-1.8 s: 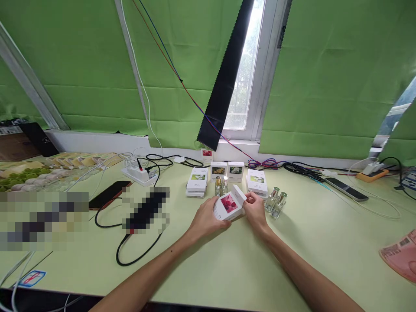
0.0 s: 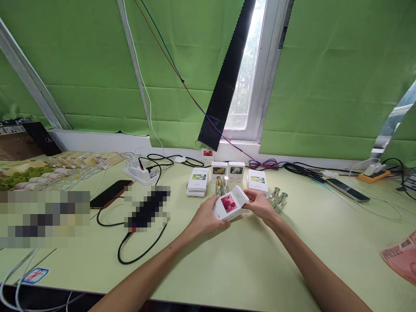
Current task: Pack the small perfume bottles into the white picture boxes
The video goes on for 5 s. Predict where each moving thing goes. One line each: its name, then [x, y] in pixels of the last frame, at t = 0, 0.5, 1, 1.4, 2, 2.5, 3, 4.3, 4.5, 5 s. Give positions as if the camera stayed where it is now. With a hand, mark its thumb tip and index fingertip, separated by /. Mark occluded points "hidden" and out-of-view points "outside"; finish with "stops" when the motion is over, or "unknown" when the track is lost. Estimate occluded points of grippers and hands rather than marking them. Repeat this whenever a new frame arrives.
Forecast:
white perfume box with red picture: [229, 205] [231, 205] [230, 203] [232, 204] [238, 212] [236, 211] [233, 203] stops
left hand: [229, 224]/[224, 203] [229, 225]/[225, 203] [231, 222]/[224, 200] [235, 224]/[228, 196] [242, 237]/[239, 198] [239, 236]/[238, 209] [232, 220]/[234, 205] [227, 204]/[226, 193] [227, 204]/[227, 192] [228, 204]/[230, 188]
right hand: [239, 205]/[235, 196] [238, 205]/[236, 197] [242, 190]/[241, 189] [247, 183]/[241, 186] [246, 186]/[239, 204] [245, 188]/[242, 208] [249, 185]/[242, 202] [245, 189]/[246, 206] [245, 188]/[245, 206] [250, 188]/[239, 192]

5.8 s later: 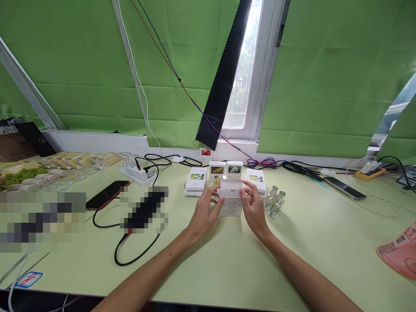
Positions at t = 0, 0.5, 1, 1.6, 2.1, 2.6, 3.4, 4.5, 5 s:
left hand: [223, 197]/[222, 188] [224, 201]/[228, 189] [225, 203]/[228, 188] [224, 202]/[228, 188] [225, 203]/[229, 191] [225, 203]/[229, 192] [226, 202]/[229, 196] stops
right hand: [241, 189]/[241, 182] [241, 190]/[240, 184] [242, 191]/[238, 188] [240, 191]/[243, 190] [240, 192]/[240, 191] [240, 192]/[239, 193] [239, 191]/[238, 194] [239, 192]/[237, 194] [240, 193]/[232, 195]

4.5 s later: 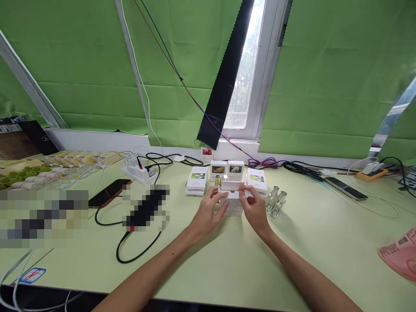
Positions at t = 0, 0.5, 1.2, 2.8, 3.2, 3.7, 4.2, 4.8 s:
left hand: [227, 202]/[230, 197] [228, 203]/[230, 198] [227, 203]/[230, 196] [225, 202]/[223, 192] [226, 203]/[225, 194] [226, 204]/[227, 195] stops
right hand: [240, 191]/[239, 193] [242, 192]/[233, 195] [242, 192]/[233, 193] [249, 192]/[246, 186] [245, 191]/[246, 187] [244, 191]/[245, 178] [243, 192]/[242, 189] [244, 193]/[239, 191]

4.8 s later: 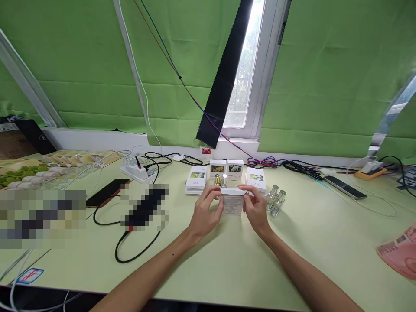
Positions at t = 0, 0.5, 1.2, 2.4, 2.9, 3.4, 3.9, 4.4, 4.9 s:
left hand: [221, 199]/[225, 197] [222, 197]/[227, 188] stops
right hand: [244, 193]/[238, 190] [247, 193]/[237, 190] [249, 187]/[248, 191] [242, 189]/[240, 193] [242, 188]/[243, 196] stops

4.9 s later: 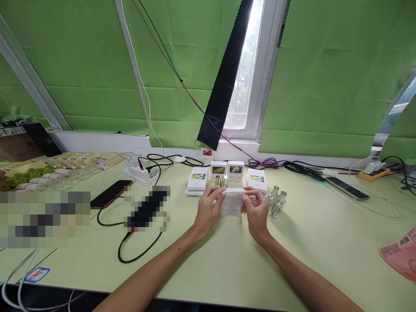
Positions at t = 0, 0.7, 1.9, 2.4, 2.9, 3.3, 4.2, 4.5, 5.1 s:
right hand: [243, 193]/[246, 197] [244, 192]/[247, 187] [241, 191]/[237, 188] stops

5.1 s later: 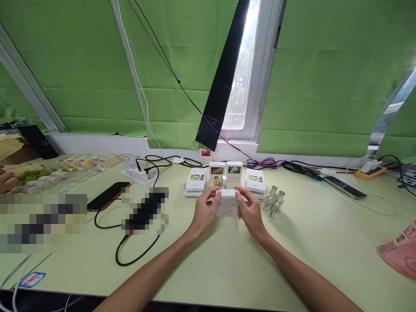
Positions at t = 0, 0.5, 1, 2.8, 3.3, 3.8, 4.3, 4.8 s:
left hand: [221, 191]/[223, 190] [222, 192]/[223, 190] [222, 192]/[223, 191] [237, 223]/[234, 195] [236, 228]/[232, 197] [234, 225]/[228, 201] [234, 221]/[227, 200] [233, 221]/[226, 198]
right hand: [237, 191]/[233, 190] [236, 192]/[233, 190] [236, 192]/[233, 190] [227, 200]/[230, 184] [229, 202]/[226, 188] [230, 200]/[226, 188] [237, 195]/[230, 187] [230, 196]/[231, 185]

